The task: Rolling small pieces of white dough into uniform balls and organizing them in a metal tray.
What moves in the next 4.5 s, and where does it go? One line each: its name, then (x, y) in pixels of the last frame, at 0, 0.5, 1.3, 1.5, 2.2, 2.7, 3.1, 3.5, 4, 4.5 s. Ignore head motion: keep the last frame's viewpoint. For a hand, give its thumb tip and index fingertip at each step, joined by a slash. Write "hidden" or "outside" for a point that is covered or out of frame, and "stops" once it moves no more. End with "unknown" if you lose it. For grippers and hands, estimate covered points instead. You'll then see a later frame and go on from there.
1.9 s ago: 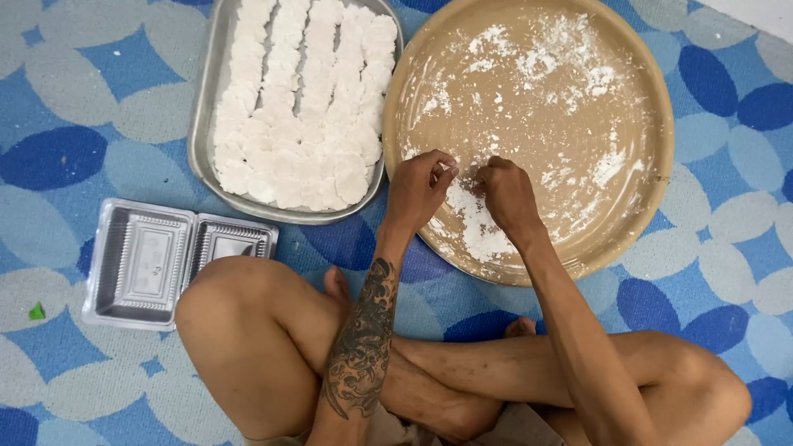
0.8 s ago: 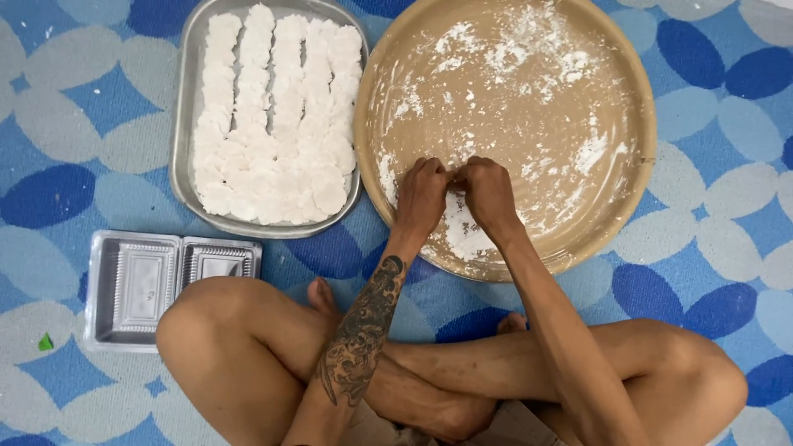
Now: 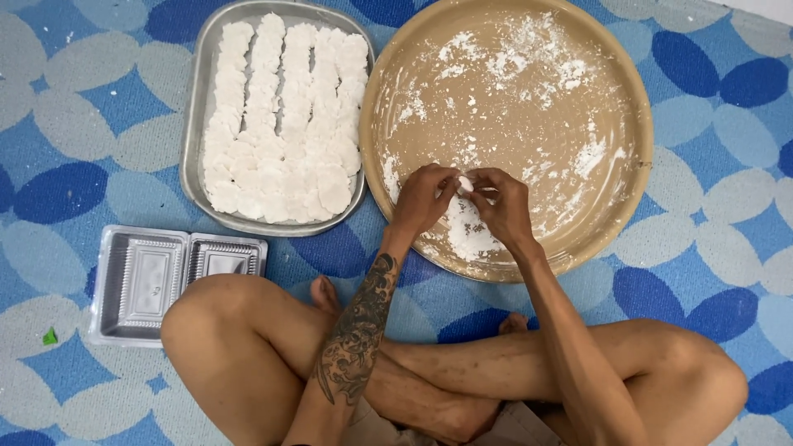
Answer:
small piece of white dough: (466, 183) (460, 188) (473, 177) (477, 185) (458, 183) (466, 180) (455, 171) (451, 179) (466, 184) (453, 180)
left hand: (453, 186)/(457, 179) (451, 190)/(458, 192) (447, 177)/(449, 169) (448, 182)/(450, 175) (446, 181)/(448, 173) (441, 177)/(443, 171) stops
right hand: (467, 194)/(468, 176) (463, 197)/(461, 187) (470, 185)/(481, 176) (471, 191)/(475, 179) (452, 199)/(453, 197) (471, 184)/(466, 181) (453, 186)/(455, 187) (456, 191)/(459, 177) (464, 192)/(468, 182) (456, 194)/(454, 186)

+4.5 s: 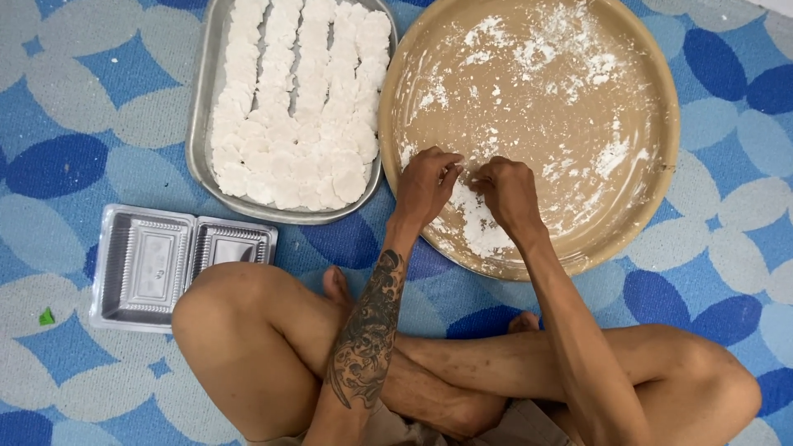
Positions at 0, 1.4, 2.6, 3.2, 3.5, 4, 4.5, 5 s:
small piece of white dough: (472, 173) (475, 177) (474, 173) (485, 170) (475, 177) (466, 185) (460, 179) (472, 190)
left hand: (460, 171)/(461, 162) (455, 172)/(456, 164) (454, 173)/(456, 165) (458, 181)/(461, 174) (460, 183)/(463, 176) (457, 175)/(460, 167) (450, 180)/(454, 171) (458, 198)/(462, 189)
right hand: (474, 188)/(472, 180) (473, 189)/(471, 184) (470, 185)/(478, 168) (481, 179)/(490, 163) (477, 185)/(475, 172) (464, 196)/(465, 184) (464, 194)/(467, 185) (472, 193)/(476, 186)

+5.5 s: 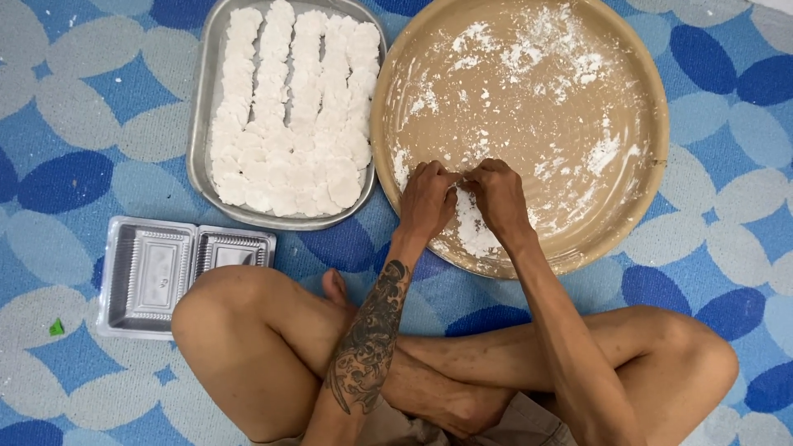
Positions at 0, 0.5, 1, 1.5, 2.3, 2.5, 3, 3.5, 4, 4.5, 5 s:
small piece of white dough: (461, 181) (469, 182) (455, 184) (458, 178) (455, 176) (455, 176) (461, 186) (459, 216) (467, 215) (467, 207) (465, 209)
left hand: (453, 188)/(460, 180) (458, 197)/(466, 178) (451, 196)/(458, 184) (455, 173)/(446, 157) (459, 168)/(439, 141) (465, 163)/(442, 140) (461, 191)/(445, 168) (456, 206)/(438, 176) (462, 205)/(447, 177) (465, 212)/(444, 179) (462, 206)/(443, 175)
right hand: (465, 186)/(464, 179) (469, 188)/(470, 176) (468, 189)/(463, 182) (470, 184)/(473, 176) (463, 172)/(466, 165) (466, 169)/(466, 166) (470, 185)/(465, 184) (467, 207)/(473, 201) (480, 211)/(488, 209) (474, 206)/(487, 201) (472, 214)/(483, 209)

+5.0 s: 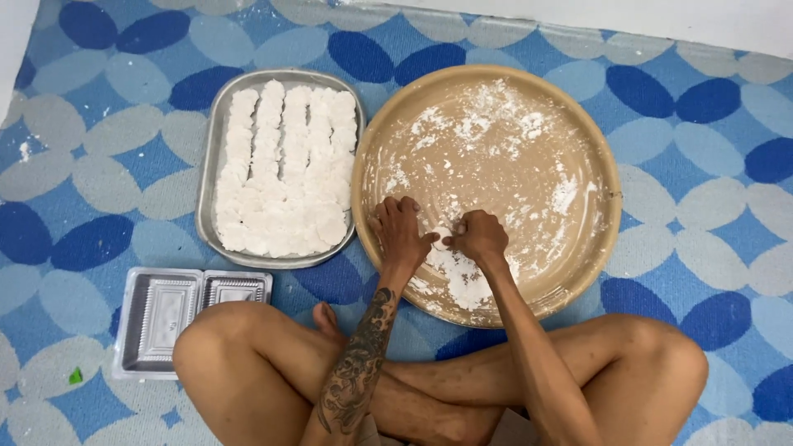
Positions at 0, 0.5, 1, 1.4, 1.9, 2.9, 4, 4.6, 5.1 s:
right hand: (449, 244)/(458, 239) (448, 239)/(460, 237) (451, 245)/(460, 240) (450, 240)/(458, 236) (443, 244)/(456, 241) (449, 239)/(457, 235) (454, 243)/(463, 240) (451, 228)/(458, 228) (449, 240)/(455, 232)

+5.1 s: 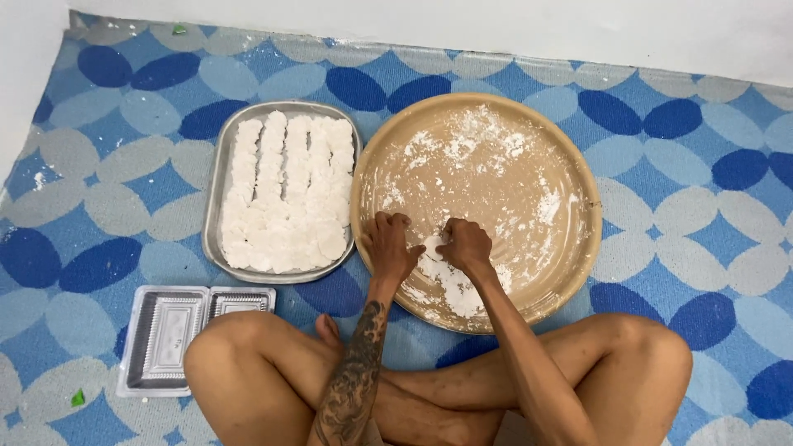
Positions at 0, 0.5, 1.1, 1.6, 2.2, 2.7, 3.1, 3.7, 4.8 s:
small piece of white dough: (432, 248) (430, 239) (431, 239) (444, 278) (449, 278) (464, 268) (458, 273) (461, 267) (447, 288)
left hand: (419, 248)/(407, 224) (409, 232)/(408, 224) (410, 244)/(409, 233) (411, 247)/(407, 235) (420, 264)/(417, 251) (419, 259)/(416, 247) stops
right hand: (439, 251)/(445, 243) (438, 245)/(443, 233) (438, 238)/(439, 227) (476, 287)/(465, 274) (462, 295)/(454, 287) (460, 280)/(467, 273) (477, 296)/(458, 284) (461, 274)/(472, 265) (440, 286)/(438, 286)

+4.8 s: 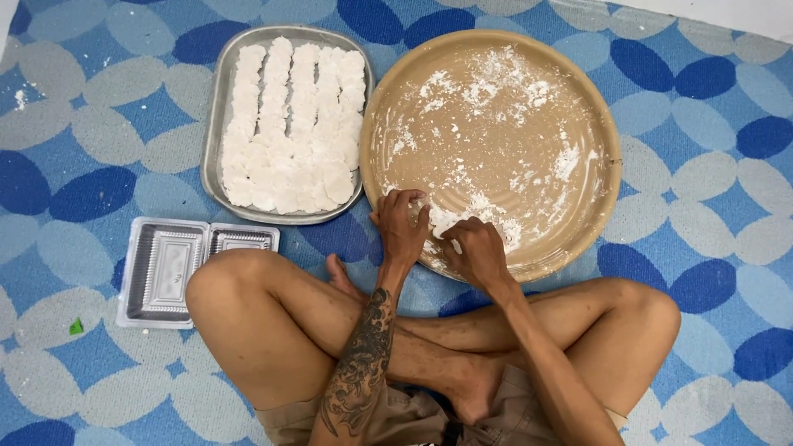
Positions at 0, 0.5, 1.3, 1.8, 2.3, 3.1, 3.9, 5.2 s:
small piece of white dough: (454, 245) (479, 221) (483, 215) (476, 217) (474, 219) (475, 212) (489, 218) (466, 224)
left hand: (427, 211)/(424, 199) (441, 227)/(437, 214) (448, 222)/(437, 198) (437, 214)/(432, 197) (437, 217)/(431, 204) (435, 240)/(442, 227) (453, 249)/(442, 226) (451, 246)/(436, 220)
right hand: (446, 242)/(444, 243) (471, 236)/(481, 211) (464, 224)/(486, 203) (458, 229)/(476, 207) (456, 232)/(477, 211) (461, 232)/(465, 212) (491, 229)/(503, 214) (468, 235)/(469, 213)

